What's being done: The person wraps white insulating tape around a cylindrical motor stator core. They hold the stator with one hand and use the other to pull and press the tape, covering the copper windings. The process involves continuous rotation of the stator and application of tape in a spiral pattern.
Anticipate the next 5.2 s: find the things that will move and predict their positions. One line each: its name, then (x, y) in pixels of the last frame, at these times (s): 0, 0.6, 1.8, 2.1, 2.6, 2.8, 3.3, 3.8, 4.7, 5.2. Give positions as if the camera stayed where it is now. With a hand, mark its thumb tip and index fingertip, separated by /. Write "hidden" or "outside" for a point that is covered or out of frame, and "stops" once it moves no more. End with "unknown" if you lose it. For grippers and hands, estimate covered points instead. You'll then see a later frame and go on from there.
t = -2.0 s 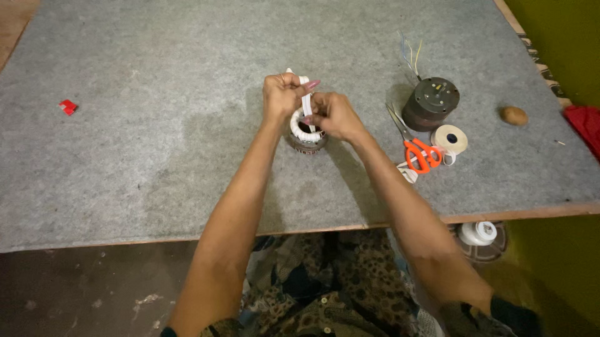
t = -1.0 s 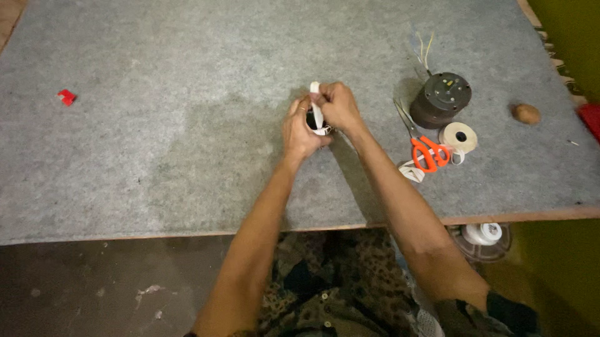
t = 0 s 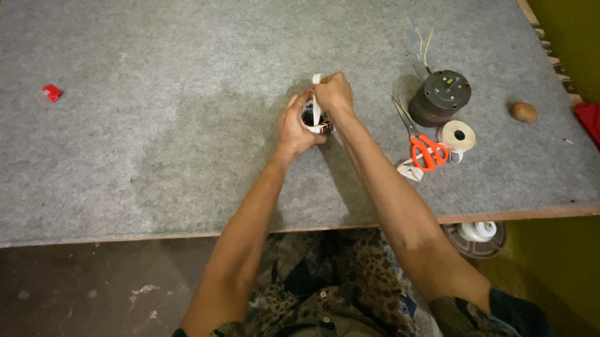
strip of white insulating tape: (316, 98) (315, 100) (317, 99) (319, 97) (327, 123) (330, 133) (331, 134) (329, 133) stops
left hand: (327, 141)/(312, 95) (322, 144)/(309, 94) (321, 118)/(314, 114) (313, 107)/(307, 110) (309, 100)/(305, 99) (308, 98)/(305, 102) (306, 101)/(305, 98) stops
right hand: (316, 88)/(316, 93) (313, 91)/(316, 99) (314, 93)/(317, 99) (326, 90)/(324, 94) (355, 174)/(347, 164) (362, 163)/(356, 155) (361, 142)/(355, 134) (360, 144)/(361, 140) (340, 145)/(341, 141) (331, 147)/(335, 146)

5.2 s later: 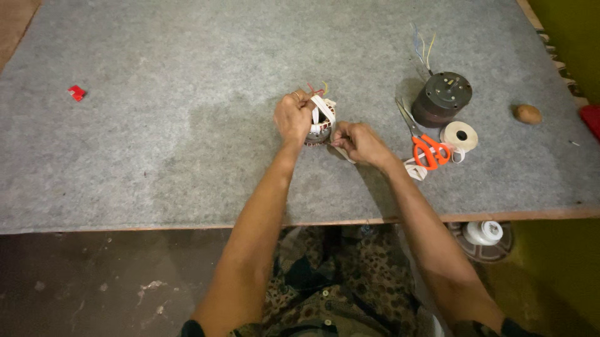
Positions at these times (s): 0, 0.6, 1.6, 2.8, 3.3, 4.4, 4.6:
right hand: (335, 144)/(339, 142) (336, 142)/(337, 138) (340, 148)/(335, 146) (366, 144)/(366, 145) (375, 160)/(372, 158) (341, 141)/(345, 141) (338, 141)/(344, 143)

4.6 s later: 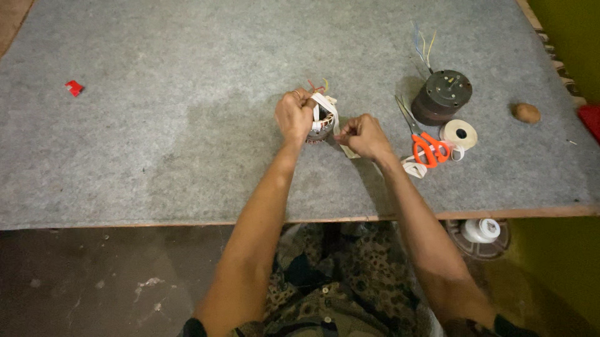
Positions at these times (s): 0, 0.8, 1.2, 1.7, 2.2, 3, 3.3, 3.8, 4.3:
strip of white insulating tape: (336, 124) (336, 123) (337, 120) (334, 114) stops
right hand: (338, 139)/(345, 141) (340, 146)/(340, 147) (338, 142)/(334, 139) (330, 137)/(334, 142) (325, 141)/(328, 137) (327, 134)/(333, 135) (329, 139)/(329, 134) (334, 146)/(329, 139) (334, 142)/(328, 136)

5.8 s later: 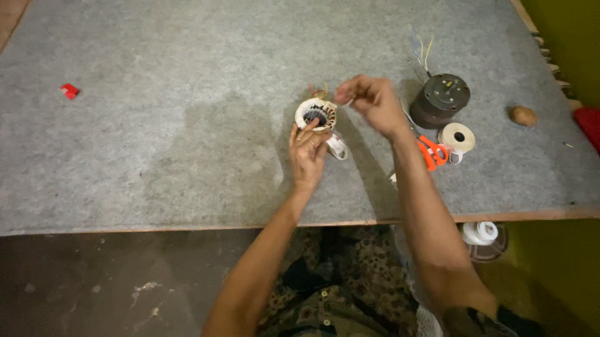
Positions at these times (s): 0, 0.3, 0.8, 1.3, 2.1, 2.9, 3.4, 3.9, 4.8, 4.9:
right hand: (354, 103)/(342, 91) (317, 116)/(314, 112) (315, 122)/(308, 120) (320, 122)/(312, 123) (314, 122)/(305, 111) (317, 121)/(311, 114) (316, 117)/(317, 112) (318, 121)/(311, 119) (319, 121)/(316, 121) (320, 122)/(317, 122)

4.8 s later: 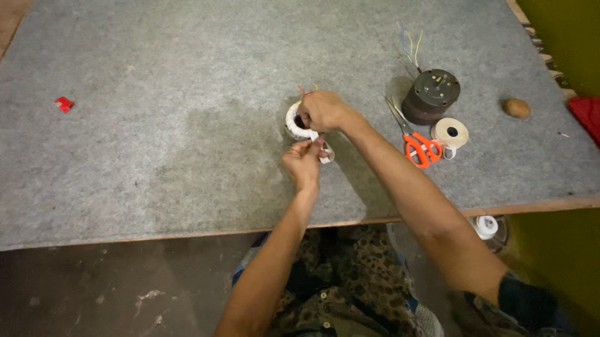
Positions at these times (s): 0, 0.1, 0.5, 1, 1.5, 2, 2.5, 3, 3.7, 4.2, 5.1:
strip of white insulating tape: (324, 153) (324, 153) (324, 154) (323, 154) (323, 151) (320, 155) (320, 150) (326, 94) (316, 136) (316, 135) (309, 114)
right hand: (313, 124)/(311, 123) (315, 124)/(312, 124) (311, 121)/(312, 121) (314, 122)/(313, 122) (310, 118)/(310, 118) (313, 120)/(311, 118) (308, 105)/(312, 102) (356, 21)/(358, 20) (314, 129)/(303, 116) (313, 125)/(310, 121) (311, 102)/(309, 95)

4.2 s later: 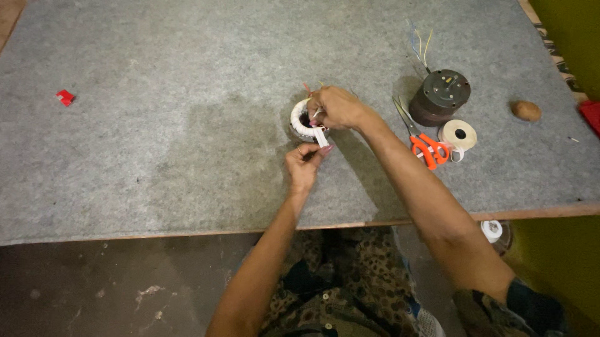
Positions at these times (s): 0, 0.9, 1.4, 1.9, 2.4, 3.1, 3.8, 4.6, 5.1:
strip of white insulating tape: (320, 135) (313, 114) (313, 97) (316, 97) (312, 87) (309, 102) (303, 103) (298, 97) (294, 99)
left hand: (325, 150)/(324, 148) (316, 148)/(315, 139) (320, 149)/(318, 140) (321, 130)/(302, 111) (316, 113)/(313, 113) (312, 108)/(311, 110) (306, 130)/(301, 120) (373, 165)/(385, 146) (333, 143)/(339, 122)
right hand: (317, 124)/(315, 120) (315, 101)/(314, 94) (322, 82)/(317, 80) (320, 83)/(321, 80) (323, 87)/(329, 80) (314, 117)/(310, 116) (302, 107)/(311, 111) (301, 106)/(305, 101) (298, 111)/(303, 97)

